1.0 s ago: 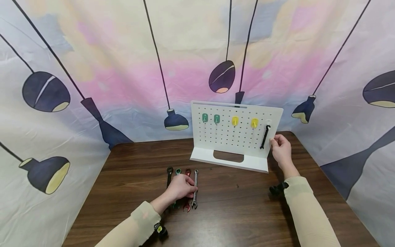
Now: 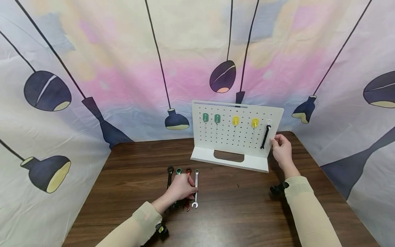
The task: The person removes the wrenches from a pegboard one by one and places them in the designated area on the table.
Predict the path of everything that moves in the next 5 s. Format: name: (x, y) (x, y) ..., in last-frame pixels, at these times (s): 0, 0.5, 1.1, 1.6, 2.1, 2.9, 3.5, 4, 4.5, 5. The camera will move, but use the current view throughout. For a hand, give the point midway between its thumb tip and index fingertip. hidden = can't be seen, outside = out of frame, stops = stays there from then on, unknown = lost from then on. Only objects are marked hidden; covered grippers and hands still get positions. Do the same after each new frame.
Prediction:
left hand: (190, 190) (193, 180) (206, 169) (216, 163) (234, 164) (249, 151) (260, 142) (262, 138) stops

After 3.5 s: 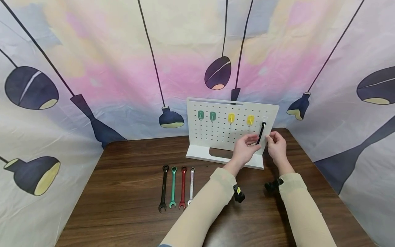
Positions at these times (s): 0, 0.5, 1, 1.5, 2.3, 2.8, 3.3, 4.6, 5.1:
purple wrench: (261, 133) (261, 133) (261, 134) (263, 134) (261, 137) (261, 139) (262, 141) stops
left hand: (255, 140) (258, 136) (258, 136) (260, 137) (259, 139) (258, 141) (259, 145) stops

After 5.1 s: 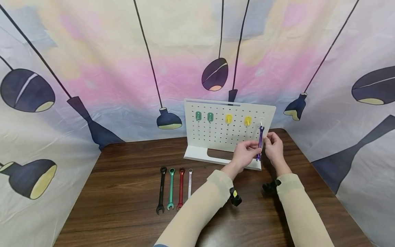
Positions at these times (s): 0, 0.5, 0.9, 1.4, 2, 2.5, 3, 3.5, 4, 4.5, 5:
purple wrench: (260, 143) (261, 143) (262, 143) (262, 142) (253, 145) (236, 155) (220, 168) (207, 177) (201, 183) (199, 186) (199, 187)
left hand: (258, 147) (258, 147) (259, 146) (259, 146) (251, 150) (234, 160) (217, 173) (203, 180) (197, 187) (195, 191) (195, 191)

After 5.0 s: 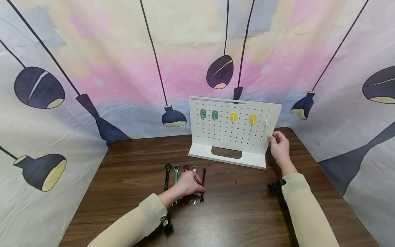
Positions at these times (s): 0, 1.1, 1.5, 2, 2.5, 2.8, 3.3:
left hand: (198, 189) (182, 164) (157, 154) (161, 165) stops
right hand: (265, 135) (266, 134) (268, 140) (228, 160) (223, 164) stops

